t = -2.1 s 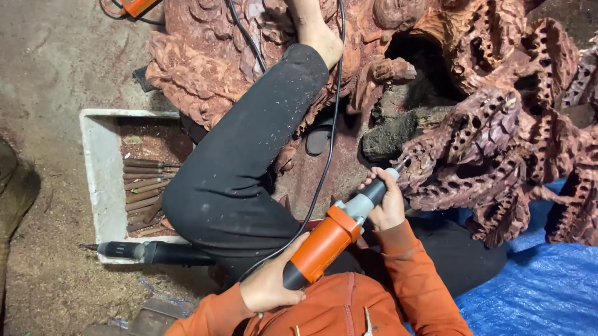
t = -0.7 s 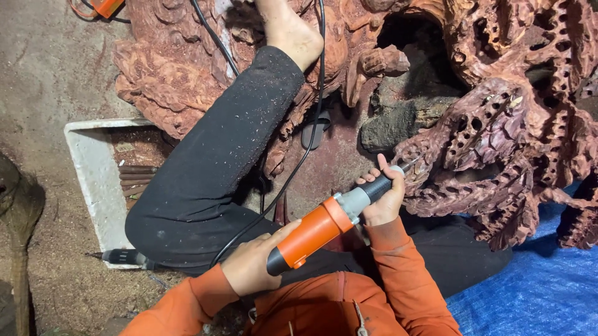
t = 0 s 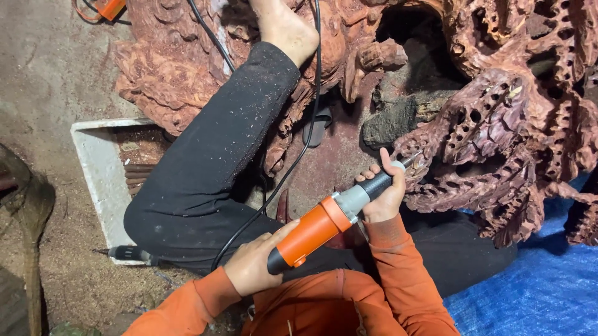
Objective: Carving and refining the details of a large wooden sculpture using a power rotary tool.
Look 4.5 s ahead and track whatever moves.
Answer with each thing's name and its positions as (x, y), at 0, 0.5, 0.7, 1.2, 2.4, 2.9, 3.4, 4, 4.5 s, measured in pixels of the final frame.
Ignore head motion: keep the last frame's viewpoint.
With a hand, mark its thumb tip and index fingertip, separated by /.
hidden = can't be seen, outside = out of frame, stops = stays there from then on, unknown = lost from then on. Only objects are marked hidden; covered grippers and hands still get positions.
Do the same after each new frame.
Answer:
left hand: (277, 272)/(295, 219) (277, 276)/(295, 217) (278, 277)/(293, 216) (276, 279)/(294, 217) (279, 282)/(292, 219) (282, 278)/(295, 217) (283, 285)/(295, 221) (281, 285)/(297, 218) (283, 277)/(299, 212)
right hand: (388, 167)/(386, 148) (386, 167)/(384, 149) (385, 166)/(384, 149) (384, 165)/(384, 149) (376, 166)/(369, 155) (385, 164)/(378, 152) (384, 162)/(380, 153) (385, 161)/(381, 155) (390, 153)/(385, 147)

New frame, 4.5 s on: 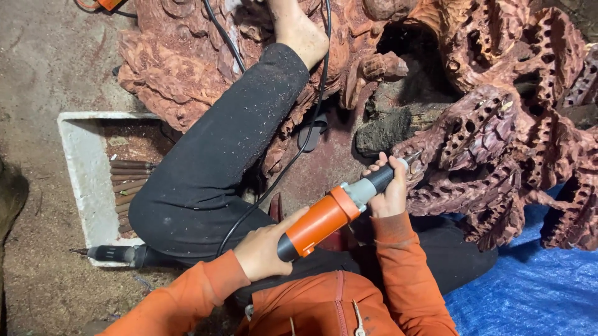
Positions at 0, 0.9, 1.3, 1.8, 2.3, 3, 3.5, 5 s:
orange and grey rotary grinder: (338, 207) (331, 217) (326, 219) (326, 223) (326, 225) (322, 230) (321, 219) (324, 219)
left hand: (285, 269)/(305, 206) (277, 279)/(298, 215) (275, 283)/(296, 219) (285, 285)/(293, 227) (283, 284)/(292, 229) (274, 291)/(289, 233) (272, 271)/(290, 214) (288, 263)/(289, 215)
right hand: (391, 159)/(386, 154) (382, 169)/(381, 165) (376, 171)/(373, 166) (373, 177)/(370, 165) (373, 177)/(368, 169) (371, 183)/(366, 170) (372, 178)/(371, 178) (378, 173)/(376, 173)

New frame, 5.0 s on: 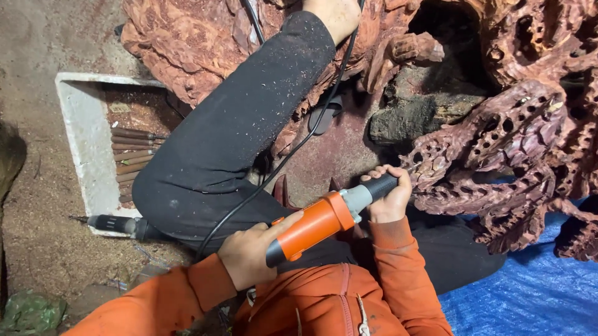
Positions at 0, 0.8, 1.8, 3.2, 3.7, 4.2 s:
orange and grey rotary grinder: (332, 215) (329, 215) (327, 216) (318, 231) stops
left hand: (292, 258)/(296, 209) (283, 263)/(297, 207) (270, 273)/(296, 210) (263, 288)/(284, 231) (267, 286)/(284, 234) (283, 281)/(283, 234)
right hand: (391, 169)/(389, 170) (388, 171)/(384, 162) (383, 174)/(381, 175) (374, 183)/(374, 185) stops

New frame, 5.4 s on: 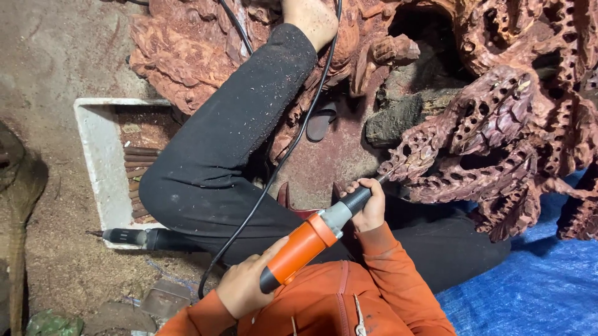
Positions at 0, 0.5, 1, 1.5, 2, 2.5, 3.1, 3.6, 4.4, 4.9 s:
orange and grey rotary grinder: (316, 233) (315, 233) (316, 232) (313, 237) (314, 235) (320, 231) (323, 226) (319, 229) (334, 205) (341, 209)
left hand: (273, 286)/(282, 235) (281, 285)/(282, 237) (286, 282)/(283, 236) (275, 286)/(279, 241) (281, 287)/(281, 237) (285, 283)/(283, 235) (285, 284)/(287, 230) (276, 287)/(286, 231) (298, 283)/(327, 203) (314, 288)/(344, 208)
right hand: (365, 182)/(363, 181) (362, 183)/(362, 182) (363, 182)/(363, 182) (361, 186)/(360, 185) (359, 184)/(358, 182) (366, 179)/(364, 172) (369, 172)/(367, 168) (363, 176)/(363, 176) (368, 165)/(366, 168) (370, 165)/(368, 168)

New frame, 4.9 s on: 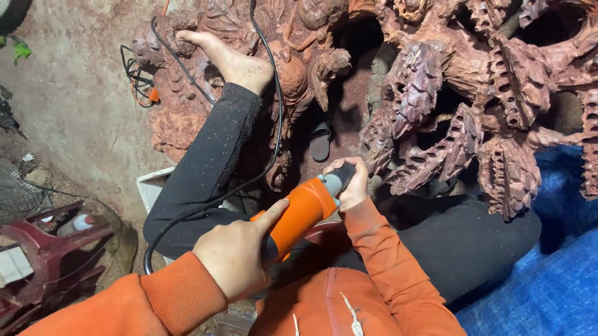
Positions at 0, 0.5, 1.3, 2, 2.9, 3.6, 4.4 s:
orange and grey rotary grinder: (308, 205) (307, 206) (297, 220) (301, 217) (308, 225) (297, 232) (298, 225)
left hand: (256, 271)/(282, 200) (257, 277)/(279, 206) (249, 292)/(265, 222) (255, 294)/(272, 218) (283, 313)/(288, 228) (258, 317)/(264, 243) (259, 300)/(268, 226)
right hand: (349, 160)/(348, 163) (348, 159)/(347, 162) (338, 167)/(338, 168) (337, 167)/(336, 170) (336, 167)/(334, 171) (330, 171)/(329, 175) (333, 171)/(332, 173)

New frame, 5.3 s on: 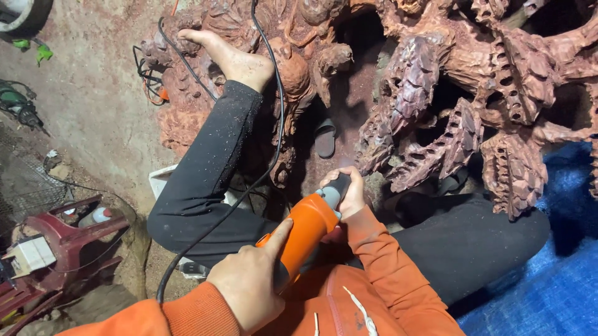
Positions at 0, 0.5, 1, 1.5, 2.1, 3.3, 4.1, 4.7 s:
orange and grey rotary grinder: (310, 219) (306, 223) (294, 241) (300, 234) stops
left hand: (275, 295)/(284, 217) (262, 306)/(271, 231) (263, 306)/(265, 251) (272, 286)/(272, 243) (273, 287)/(273, 241) (278, 290)/(275, 245) stops
right hand: (344, 170)/(343, 174) (343, 170)/(342, 174) (333, 178)/(332, 182) (339, 174)/(340, 171) (340, 174)/(344, 162) (336, 172)/(335, 166) stops

